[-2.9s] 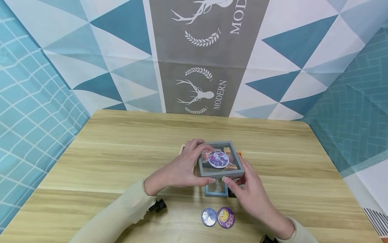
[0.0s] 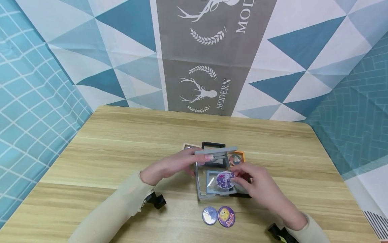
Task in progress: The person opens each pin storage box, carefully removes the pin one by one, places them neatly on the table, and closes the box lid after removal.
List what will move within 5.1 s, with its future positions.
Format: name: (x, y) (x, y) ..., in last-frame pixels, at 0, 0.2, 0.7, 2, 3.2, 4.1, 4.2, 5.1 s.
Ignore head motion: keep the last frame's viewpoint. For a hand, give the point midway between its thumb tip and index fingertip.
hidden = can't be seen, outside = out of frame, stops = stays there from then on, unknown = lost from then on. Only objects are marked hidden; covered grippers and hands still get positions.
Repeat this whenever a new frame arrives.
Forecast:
gray pin storage box: (216, 174) (209, 171) (204, 168) (213, 181) (214, 179) (206, 183) (199, 186) (190, 186)
large purple and white pin: (226, 180) (231, 184) (243, 211) (246, 217) stops
left hand: (207, 157) (200, 153) (195, 148) (202, 165) (202, 176) (199, 186) (194, 188) (181, 189)
right hand: (228, 179) (232, 181) (236, 207) (229, 170) (231, 170) (224, 174) (225, 174) (244, 168)

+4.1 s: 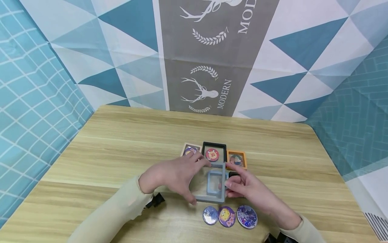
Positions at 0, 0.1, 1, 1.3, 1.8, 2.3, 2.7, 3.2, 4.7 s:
gray pin storage box: (207, 182) (200, 185) (191, 185) stops
orange pin storage box: (237, 160) (237, 160) (237, 160) (237, 160) (241, 163) (242, 159) (228, 168) (223, 174) (224, 169)
orange and dark blue portrait pin: (236, 160) (236, 160) (236, 160) (236, 160) (241, 163) (242, 159) (228, 168) (222, 173) (224, 167)
left hand: (201, 186) (195, 188) (182, 189) (183, 189) (188, 183) (199, 171) (215, 169) (217, 177) (218, 174)
right hand: (225, 174) (226, 174) (245, 168) (245, 171) (248, 174) (247, 171) (234, 183) (228, 188) (227, 170)

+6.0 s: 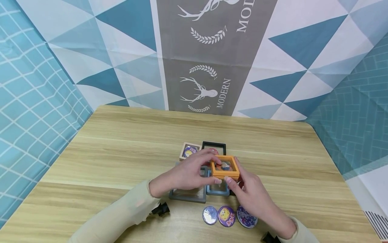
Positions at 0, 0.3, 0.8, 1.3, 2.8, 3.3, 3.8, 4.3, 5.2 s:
orange pin storage box: (225, 167) (224, 168) (225, 171) (226, 173) (224, 172) (214, 158) (215, 159) (216, 161) (219, 162)
orange and dark blue portrait pin: (224, 165) (224, 168) (224, 170) (225, 173) (226, 174) (225, 181) (218, 201) stops
left hand: (218, 175) (217, 176) (218, 178) (219, 178) (217, 175) (207, 163) (208, 163) (209, 166) (211, 168)
right hand: (228, 169) (229, 167) (231, 167) (235, 173) (223, 178) (223, 187) (215, 206) (214, 206) (231, 180)

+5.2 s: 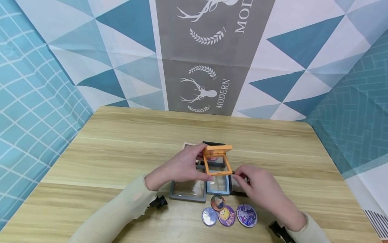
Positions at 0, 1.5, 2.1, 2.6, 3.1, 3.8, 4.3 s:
orange pin storage box: (218, 161) (225, 170) (225, 165) (240, 162) (237, 162) (241, 163) (241, 163)
left hand: (210, 168) (216, 174) (215, 168) (213, 171) (211, 171) stops
right hand: (231, 180) (236, 172) (236, 168) (247, 161) (245, 162) (216, 157) (216, 156)

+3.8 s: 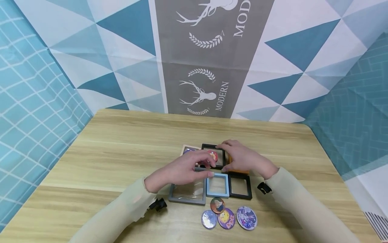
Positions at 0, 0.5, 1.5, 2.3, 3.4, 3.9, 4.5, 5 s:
red pin with yellow figure: (212, 156) (213, 154) (216, 154) (215, 152) (207, 162) (210, 167) (215, 173) (228, 184)
left hand: (212, 173) (210, 171) (208, 157) (206, 157) (199, 145) (200, 147) (201, 149) (196, 144)
right hand: (216, 159) (216, 158) (223, 156) (222, 150) (214, 157) (214, 166) (212, 171) (225, 184)

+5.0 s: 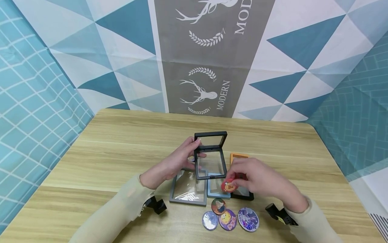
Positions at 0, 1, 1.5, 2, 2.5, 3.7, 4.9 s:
large black pin storage box: (210, 157) (211, 158) (211, 158) (214, 160) (215, 163) (220, 160) (223, 154)
red pin with yellow figure: (229, 185) (231, 210) stops
left hand: (197, 144) (198, 144) (198, 145) (200, 149) (203, 149) (207, 158) (204, 151)
right hand: (226, 185) (224, 207) (229, 196) (231, 162) (229, 155) (230, 151) (227, 153)

